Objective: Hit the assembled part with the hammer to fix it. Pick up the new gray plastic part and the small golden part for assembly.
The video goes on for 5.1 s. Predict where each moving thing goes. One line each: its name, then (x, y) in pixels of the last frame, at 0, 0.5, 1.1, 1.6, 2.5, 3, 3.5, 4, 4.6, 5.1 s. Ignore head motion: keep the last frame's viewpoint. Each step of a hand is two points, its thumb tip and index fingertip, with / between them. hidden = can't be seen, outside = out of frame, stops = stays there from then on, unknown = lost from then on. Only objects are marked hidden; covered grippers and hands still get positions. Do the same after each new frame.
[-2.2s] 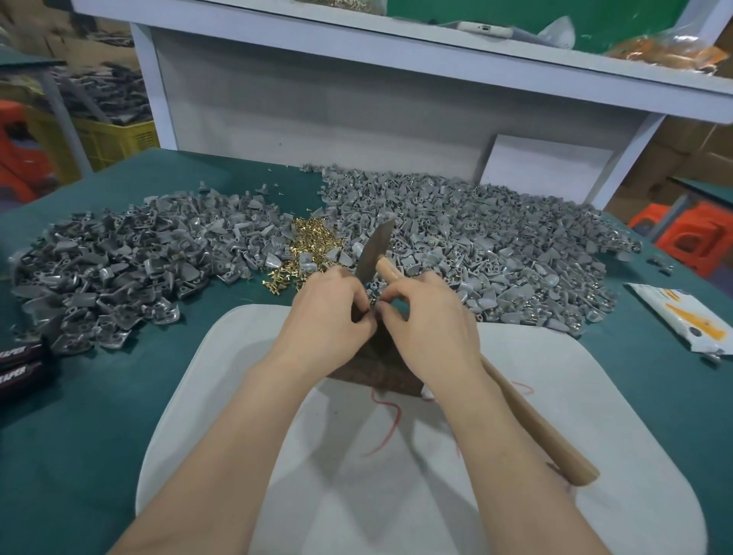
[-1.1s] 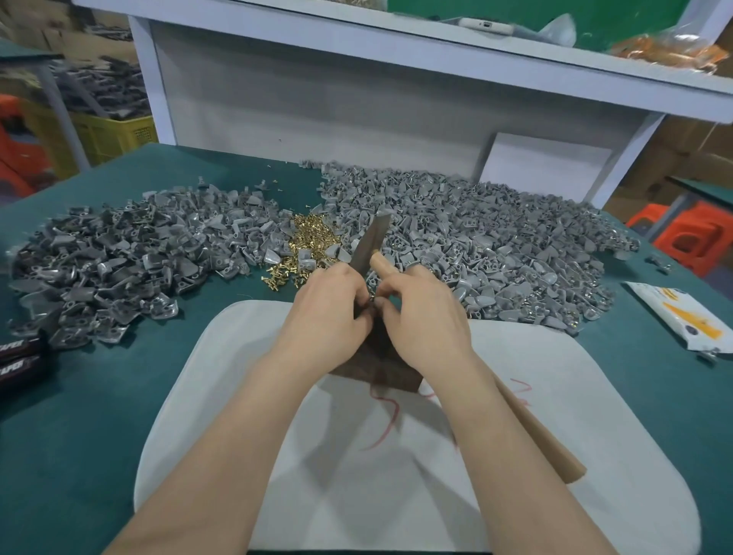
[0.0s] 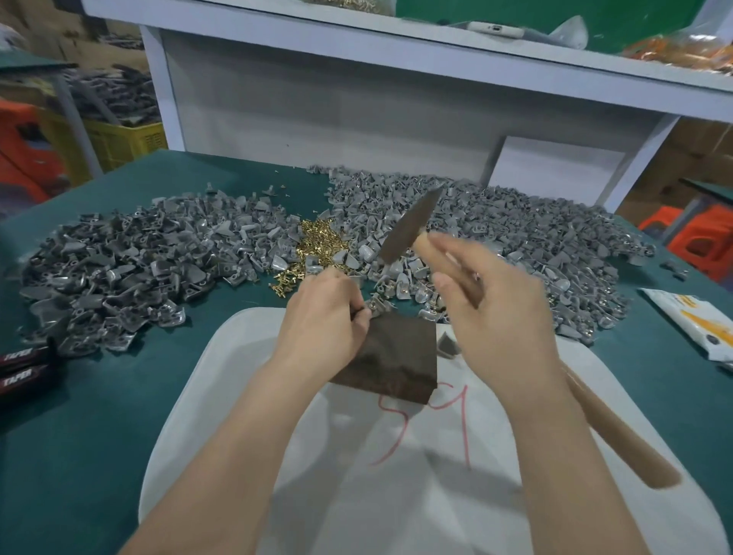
wooden-handled hammer: (525, 341) (520, 364) (513, 326) (549, 389) (540, 382) stops
small gray plastic part: hidden hidden hidden hidden hidden hidden (303, 233) (248, 236) (258, 230) (385, 306)
left hand: (365, 305)/(359, 314) (363, 305)/(359, 310) (362, 303)/(356, 315) (365, 298)/(364, 308) (342, 259)/(348, 252) (223, 257)/(215, 238) (269, 237)/(281, 233) (236, 232)/(233, 230) (242, 230)/(245, 233) (387, 309)/(391, 295)
right hand: (439, 274)/(429, 233) (414, 305)/(396, 270) (442, 267)/(436, 220) (461, 300)/(469, 278) (404, 224)/(400, 222) (291, 276)/(276, 271) (305, 235)/(301, 233) (289, 284)/(283, 282) (309, 265)/(310, 266) (406, 316)/(399, 308)

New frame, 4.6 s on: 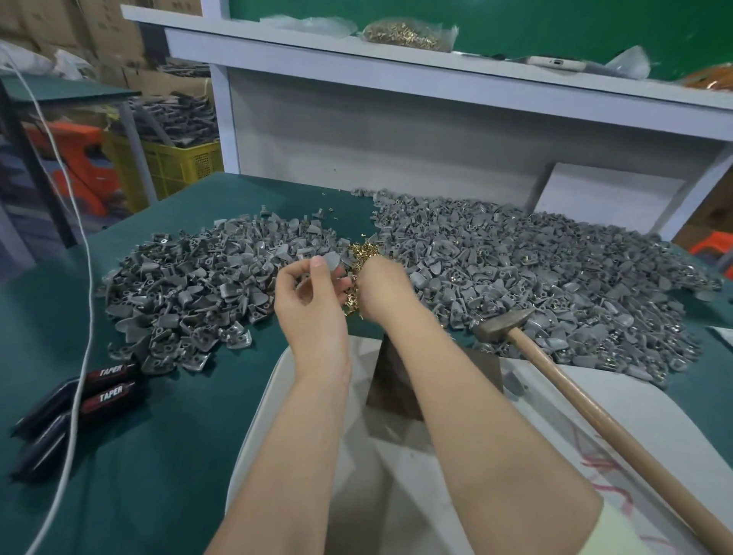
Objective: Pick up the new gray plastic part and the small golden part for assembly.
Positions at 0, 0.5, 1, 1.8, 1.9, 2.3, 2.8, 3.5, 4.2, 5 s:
wooden-handled hammer: (598, 417) (598, 417) (598, 417) (598, 417) (598, 417) (598, 417) (598, 417) (598, 417) (598, 417) (609, 432)
small gray plastic part: (331, 261) (451, 340) (443, 342) (434, 334) (438, 340) (442, 341) (434, 340) (432, 340) (433, 340) (440, 345)
small golden rivet: hidden (470, 348) (473, 355) (465, 328) (461, 328) (449, 334) (434, 337) (432, 337) (433, 338) (441, 344)
left hand: (315, 260)/(319, 264) (453, 343)/(458, 329) (430, 333)/(460, 326) (444, 321)/(424, 327) (452, 332)/(431, 330) (433, 339)/(436, 338) (432, 341)/(433, 341) (434, 343)/(436, 348) stops
right hand: (365, 291)/(366, 291) (469, 349)/(462, 341) (470, 352)/(474, 357) (466, 327)/(461, 326) (463, 327)/(454, 328) (454, 334)/(445, 326) (441, 333)/(435, 331) (440, 332)/(433, 325) (438, 329)/(434, 329) (524, 324)/(526, 324)

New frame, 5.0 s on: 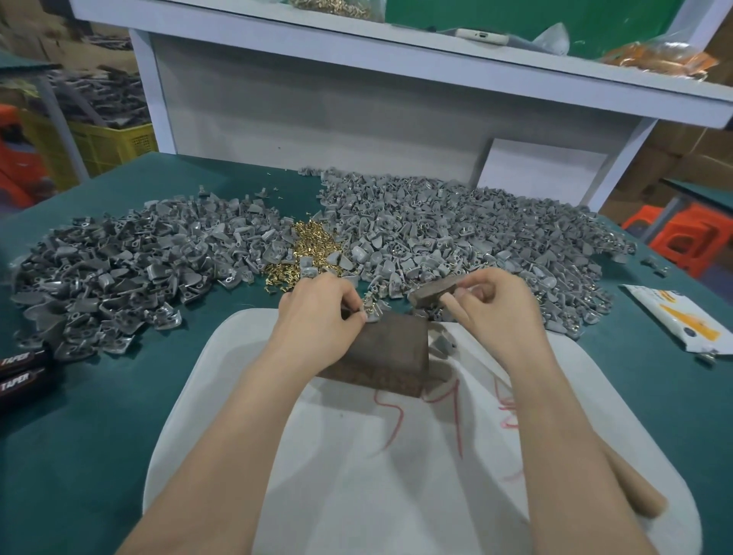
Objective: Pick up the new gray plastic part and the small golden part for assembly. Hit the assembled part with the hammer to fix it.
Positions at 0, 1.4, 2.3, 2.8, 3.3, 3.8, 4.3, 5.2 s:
wooden-handled hammer: (531, 382) (505, 377) (532, 386) (525, 382) stops
small gray plastic part: (371, 311) (365, 310) (366, 304) (419, 229) hidden hidden hidden hidden
small gray plastic part: hidden hidden hidden hidden hidden (255, 247) (268, 247) (378, 288)
left hand: (365, 311)/(363, 314) (357, 306)/(356, 315) (360, 298)/(360, 304) (328, 253)/(325, 236) (191, 265)/(179, 250) (245, 250)/(235, 241) (267, 250)/(257, 239) (378, 292)/(383, 277)
right hand: (452, 288)/(452, 287) (402, 287)/(385, 260) (452, 307)/(460, 313) (398, 227)/(407, 213) (255, 281)/(242, 272) (269, 253)/(259, 253) (301, 284)/(303, 277) (405, 293)/(400, 290)

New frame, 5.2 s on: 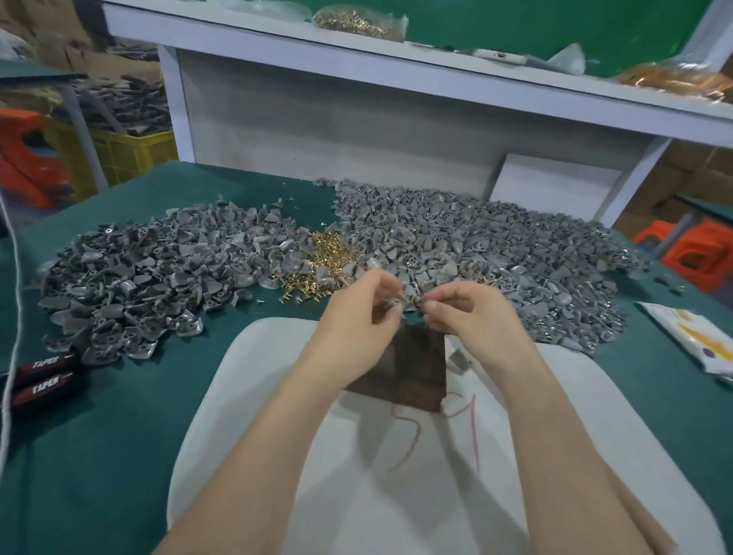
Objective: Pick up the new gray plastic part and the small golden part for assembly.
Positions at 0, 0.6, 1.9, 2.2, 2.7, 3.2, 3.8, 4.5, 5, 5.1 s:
small gray plastic part: (399, 302) (403, 308) (385, 324) stops
small golden rivet: (420, 302) (407, 302) (385, 320) stops
left hand: (398, 306)/(404, 291) (401, 306)/(407, 308) (392, 326)/(385, 328) (390, 325)/(386, 328) stops
right hand: (424, 307)/(420, 304) (404, 306)/(405, 292) (389, 313)/(389, 316) (393, 313)/(391, 320) (391, 312)/(390, 316) (391, 313)/(389, 316) (391, 320)/(382, 313) (392, 317)/(386, 320) stops

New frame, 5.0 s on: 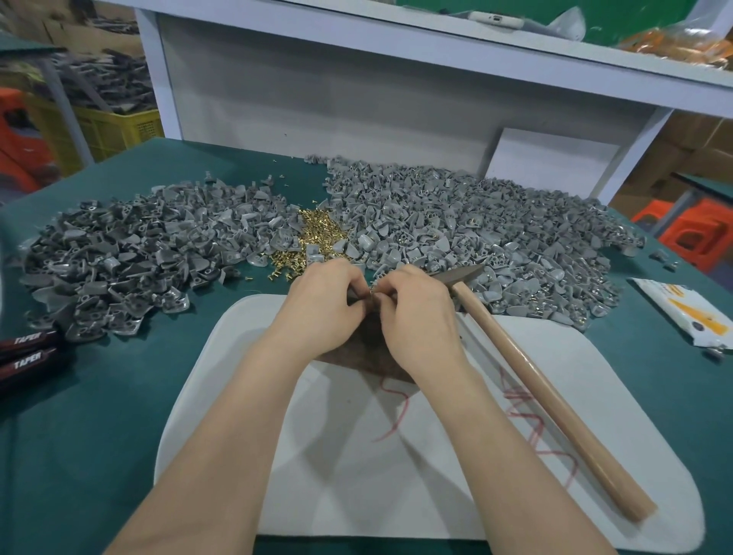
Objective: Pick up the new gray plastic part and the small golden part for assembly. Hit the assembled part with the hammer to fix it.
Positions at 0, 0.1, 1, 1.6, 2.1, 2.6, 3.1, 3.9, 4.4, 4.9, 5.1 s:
wooden-handled hammer: (533, 377) (533, 377) (530, 345) (523, 363) (519, 351) (538, 373) (529, 365) stops
small gray plastic part: (371, 296) (371, 295) (375, 298) (374, 301) (373, 298) (375, 294) (448, 206) hidden hidden hidden hidden
small gray plastic part: hidden hidden hidden hidden hidden hidden hidden (289, 231) (242, 214) (250, 218) (253, 221)
left hand: (373, 297)/(371, 300) (373, 297)/(371, 302) (368, 298)/(364, 304) (368, 298)/(363, 309) (371, 296)/(364, 306) (366, 286)/(368, 295) (331, 236)/(329, 224) (253, 223)/(251, 204) (234, 215)/(235, 199) (252, 216)/(237, 204) (261, 222)/(253, 206)
right hand: (384, 288)/(376, 290) (383, 290)/(376, 292) (446, 277)/(435, 234) (424, 284)/(403, 236) (414, 297)/(390, 252) (461, 294)/(463, 287) (429, 217)/(448, 193) (298, 226)/(289, 217) (294, 268)/(288, 262) (278, 266)/(282, 268) (284, 269)/(285, 267)

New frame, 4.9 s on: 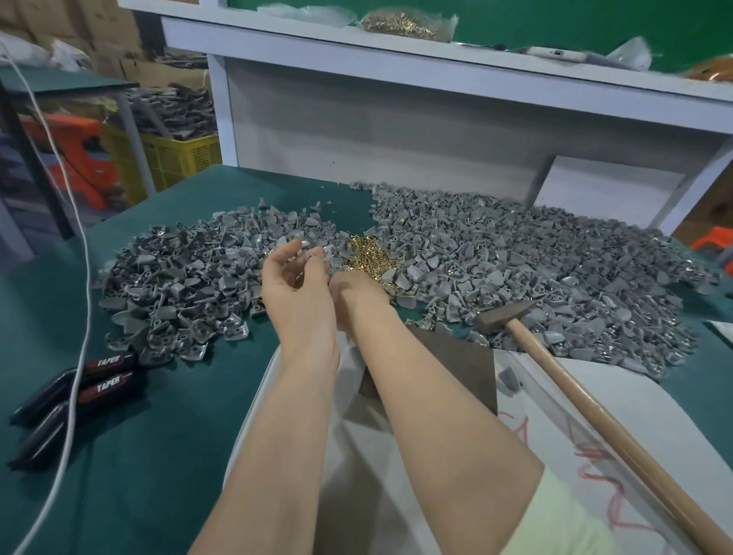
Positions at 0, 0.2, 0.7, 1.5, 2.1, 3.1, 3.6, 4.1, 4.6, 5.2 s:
wooden-handled hammer: (589, 406) (589, 406) (589, 406) (589, 406) (589, 406) (589, 406) (589, 406) (603, 429) (602, 356) (604, 393)
small gray plastic part: (314, 253) (315, 255) (355, 247) (452, 317) (451, 343) (441, 343) (439, 342) (443, 344) (430, 332) (429, 330)
small golden rivet: hidden hidden hidden (458, 313) (455, 338) (441, 339) (440, 339) (444, 342) (432, 330) (430, 329)
left hand: (316, 251)/(303, 239) (323, 256)/(317, 241) (348, 249)/(352, 246) (452, 323)/(459, 321) (454, 344)/(451, 337) (440, 342)/(438, 344) (439, 343)/(435, 344) (438, 340)/(435, 342) (423, 330)/(422, 340) (421, 331)/(419, 337)
right hand: (331, 296)/(333, 297) (337, 299)/(336, 296) (374, 270)/(369, 273) (457, 322)/(458, 303) (457, 338)/(455, 341) (449, 335)/(446, 337) (447, 332)/(443, 336) (526, 363)/(540, 380) (546, 292)/(542, 242) (507, 320)/(489, 282)

